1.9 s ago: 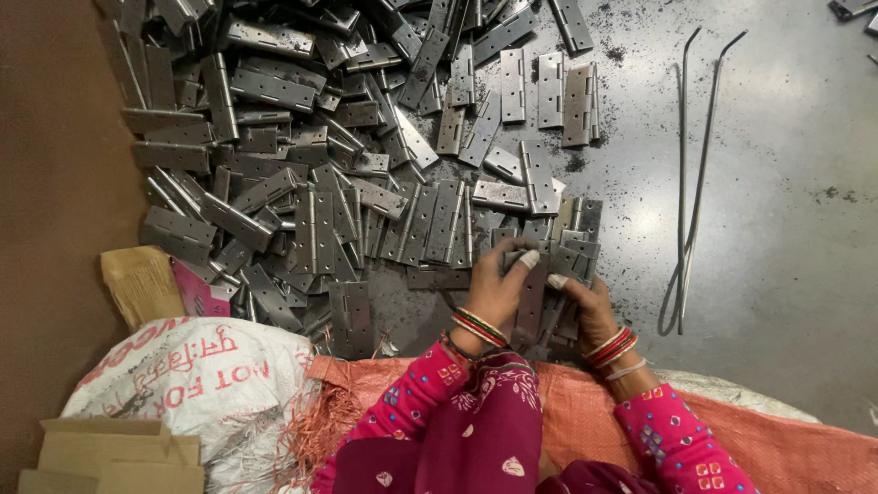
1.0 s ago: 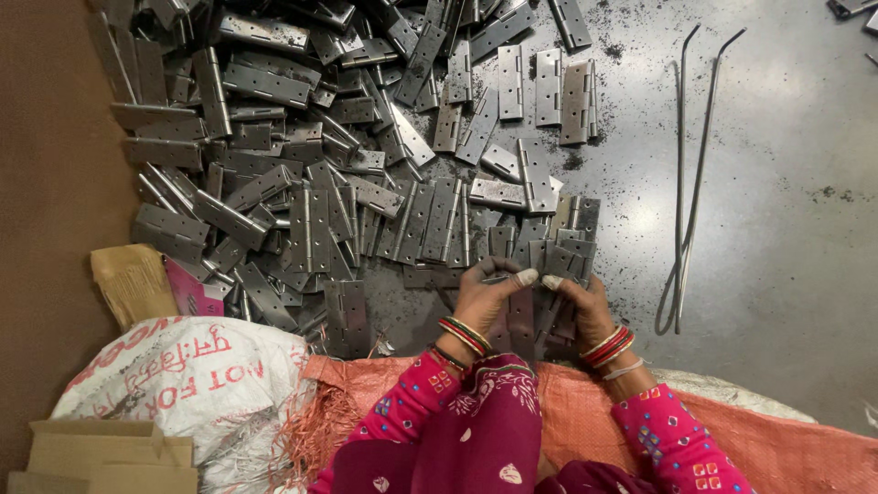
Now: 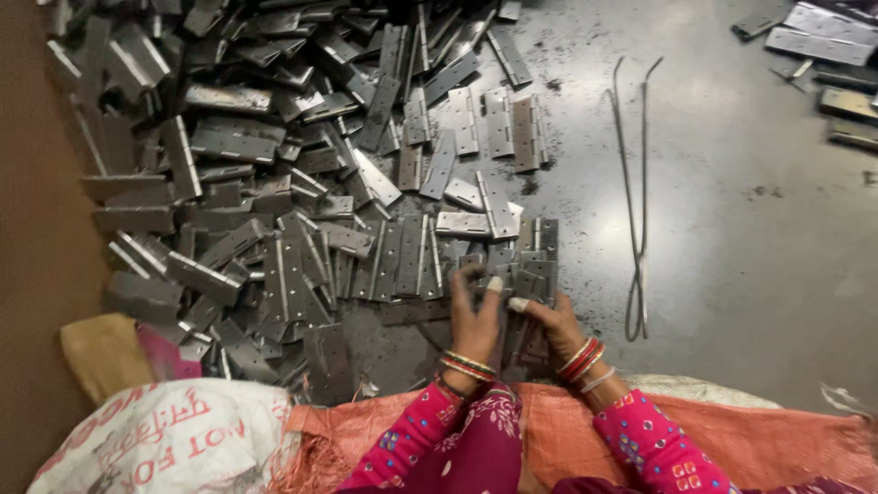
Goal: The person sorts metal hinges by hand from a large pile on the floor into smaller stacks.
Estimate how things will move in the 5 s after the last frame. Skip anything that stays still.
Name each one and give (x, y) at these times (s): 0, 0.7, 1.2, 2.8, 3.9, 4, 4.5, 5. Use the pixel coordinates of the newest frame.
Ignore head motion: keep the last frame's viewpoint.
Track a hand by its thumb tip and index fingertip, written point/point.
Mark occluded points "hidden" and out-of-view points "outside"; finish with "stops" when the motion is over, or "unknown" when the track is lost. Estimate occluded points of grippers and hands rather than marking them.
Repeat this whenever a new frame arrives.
long hooked metal tongs: (635, 203) (635, 203) (635, 203) (625, 192) (431, 207) (448, 212) (597, 258) (675, 179)
small bunch of steel hinges: (528, 313) (507, 320) (567, 296) hidden hidden hidden hidden hidden
shiny steel hinge: hidden hidden hidden hidden (420, 321) (411, 319) (400, 257) hidden
right hand: (519, 301)/(516, 282) (493, 309)/(489, 285) (600, 275)/(579, 265) (592, 292)/(609, 272) (506, 282)/(491, 242) (525, 301)/(513, 263) (631, 333)/(637, 293) (498, 214)/(536, 182)

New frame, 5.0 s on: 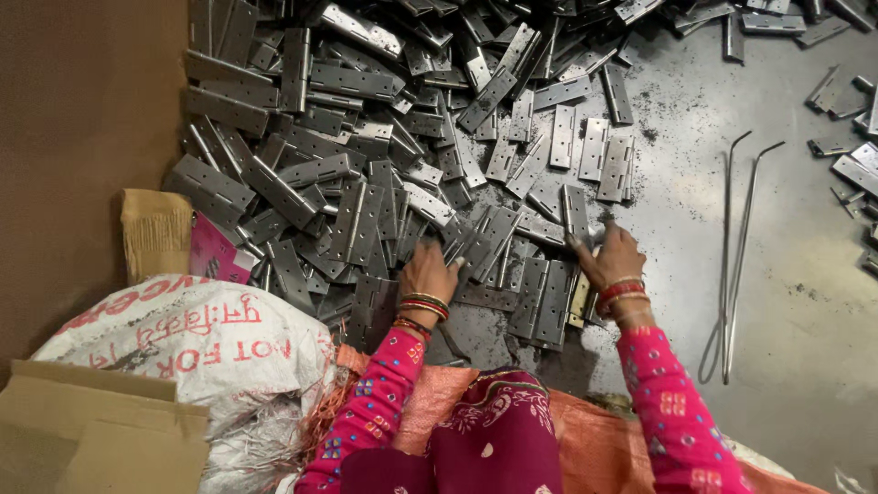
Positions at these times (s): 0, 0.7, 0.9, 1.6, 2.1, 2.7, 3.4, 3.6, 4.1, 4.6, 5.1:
thick bundle of steel hinges: hidden (523, 271) (520, 262) (512, 267) (506, 284) (510, 295) (507, 270) (513, 275) (542, 308) (506, 316) (508, 329)
left hand: (468, 260)/(437, 246) (500, 270)/(483, 256) (490, 231)/(468, 218) (509, 260)/(464, 232) (507, 279)/(492, 255) (511, 291)/(498, 260) (503, 283)/(493, 239) (508, 282)/(493, 245) (537, 330)/(537, 271) (492, 322)/(497, 291) (501, 337)/(516, 292)
right hand: (553, 234)/(594, 217) (528, 255)/(563, 235) (527, 245)/(557, 234) (508, 243)/(524, 239) (507, 264)/(517, 249) (524, 276)/(531, 250) (505, 276)/(512, 248) (514, 278)/(517, 255) (539, 341)/(565, 273) (503, 328)/(515, 296) (498, 343)/(527, 295)

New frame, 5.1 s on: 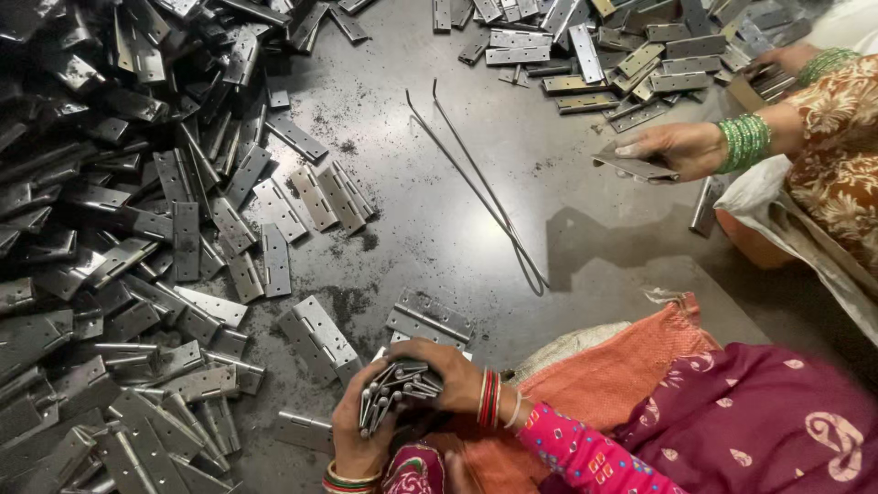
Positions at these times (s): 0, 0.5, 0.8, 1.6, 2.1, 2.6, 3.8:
thick bundle of steel hinges: (397, 388) (391, 400) (399, 391) (395, 404) (387, 396) (396, 403) (424, 362)
left hand: (401, 396)/(376, 353) (393, 406)/(370, 374) (413, 405)/(377, 360) (401, 424)/(367, 375) (389, 410)/(368, 369) (411, 411)/(372, 367) (415, 378)/(399, 347)
right hand: (399, 408)/(384, 349) (401, 411)/(388, 359) (405, 412)/(384, 351) (410, 422)/(382, 358) (397, 409)/(382, 361) (403, 418)/(378, 359) (437, 379)/(421, 338)

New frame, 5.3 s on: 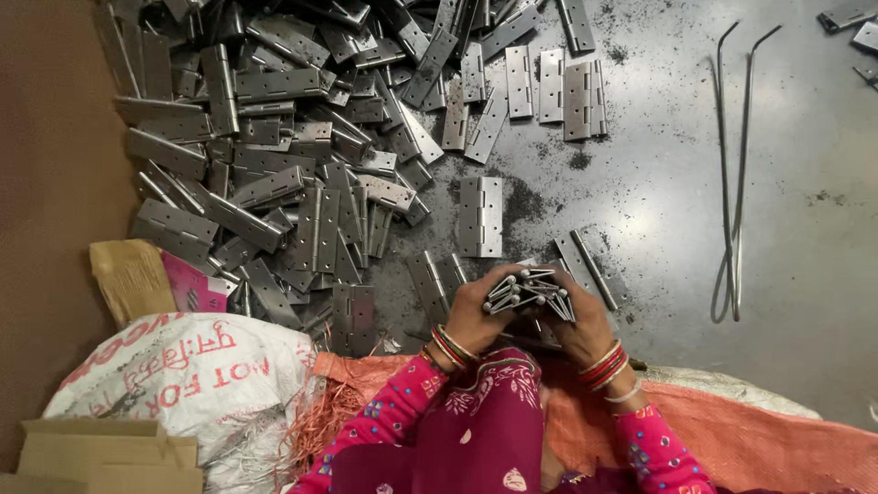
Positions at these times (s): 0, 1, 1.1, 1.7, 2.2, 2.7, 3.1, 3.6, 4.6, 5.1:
thick bundle of steel hinges: (528, 295) (552, 308) (556, 305) (558, 304) outside hidden hidden hidden hidden hidden
stack of folded steel hinges: hidden hidden hidden hidden hidden hidden hidden hidden (628, 282) (662, 279)
left hand: (517, 309)/(523, 268) (572, 280)/(546, 256) (575, 275)/(538, 253) (572, 330)/(549, 254) (579, 344)/(593, 300) (528, 315)/(552, 296) (554, 298)/(579, 288) (538, 289)/(553, 277) (553, 287)/(560, 258) (535, 296)/(534, 245)
right hand: (535, 312)/(542, 269) (574, 272)/(556, 268) (579, 272)/(559, 271) (612, 285)/(563, 261) outside (622, 280)/(635, 272) (595, 291)/(613, 277) (613, 278)/(630, 267) (654, 275)/(667, 265) (656, 274)/(686, 254)

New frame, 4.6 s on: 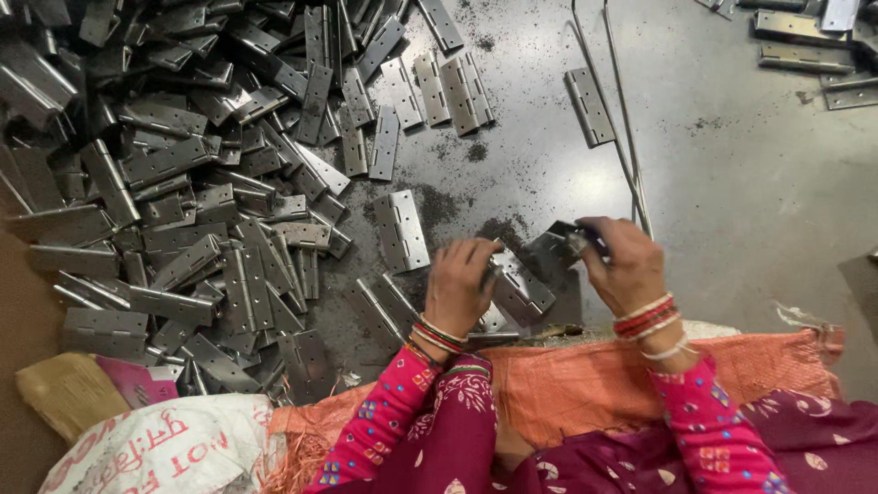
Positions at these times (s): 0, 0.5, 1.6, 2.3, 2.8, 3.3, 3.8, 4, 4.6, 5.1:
stack of folded steel hinges: (560, 250) (592, 237) (610, 230) (624, 247) (564, 278) (541, 310) (540, 310) (541, 308) (558, 292) (550, 290)
shiny steel hinge: (520, 285) (520, 285) (484, 275) (463, 294) hidden hidden hidden hidden hidden hidden
steel hinge: (486, 316) (486, 316) (486, 316) (486, 316) (486, 316) (462, 292) (463, 306) (454, 305) (427, 285) hidden
left hand: (499, 272)/(496, 244) (491, 284)/(476, 237) (480, 265)/(467, 254) (459, 263)/(477, 258) (552, 279)/(519, 235) (467, 278)/(450, 267) (476, 285)/(463, 258) (486, 291)/(478, 267) (421, 254)/(403, 243) (541, 277)/(497, 231)
right hand: (580, 237)/(588, 224) (585, 234)/(606, 208) (639, 203)/(636, 199) (667, 208)/(641, 211) (584, 234)/(557, 249) (518, 296)/(515, 289) (516, 293)/(509, 293) (520, 291)/(512, 292) (538, 267)/(538, 265) (542, 272)/(526, 267)

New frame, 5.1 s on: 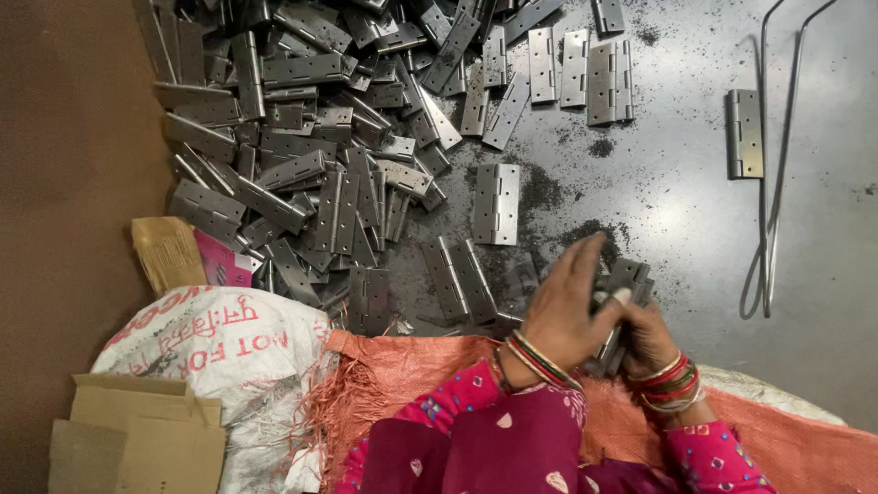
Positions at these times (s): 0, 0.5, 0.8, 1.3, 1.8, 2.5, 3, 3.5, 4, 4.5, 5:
stack of folded steel hinges: (617, 313) (624, 313) (625, 313) (618, 309) (616, 310) (611, 312) (613, 311) (611, 308) (567, 298) (547, 305) (558, 300)
steel hinge: (444, 279) (447, 277) (448, 262) (488, 244) hidden hidden hidden hidden hidden hidden hidden
steel hinge: (537, 333) (537, 333) (537, 333) (537, 333) (539, 332) (524, 278) (535, 274) (550, 277) hidden hidden hidden
left hand: (616, 296)/(584, 236) (460, 278)/(424, 247) (454, 253)/(437, 246) (492, 255)/(485, 249) (515, 339)/(519, 308) (517, 285)/(510, 268) (523, 281)/(518, 276) (515, 277)/(523, 260) (543, 330)/(560, 299) (530, 322)/(542, 299) (473, 280)/(471, 264)
right hand: (613, 292)/(595, 282) (612, 290)/(607, 282) (614, 290)/(610, 282) (614, 285)/(608, 276) (618, 289)/(608, 280) (614, 293)/(608, 278) (613, 292)/(605, 280) (611, 290)/(609, 271) (556, 278)/(561, 269) (546, 278)/(547, 274) (555, 274)/(563, 271)

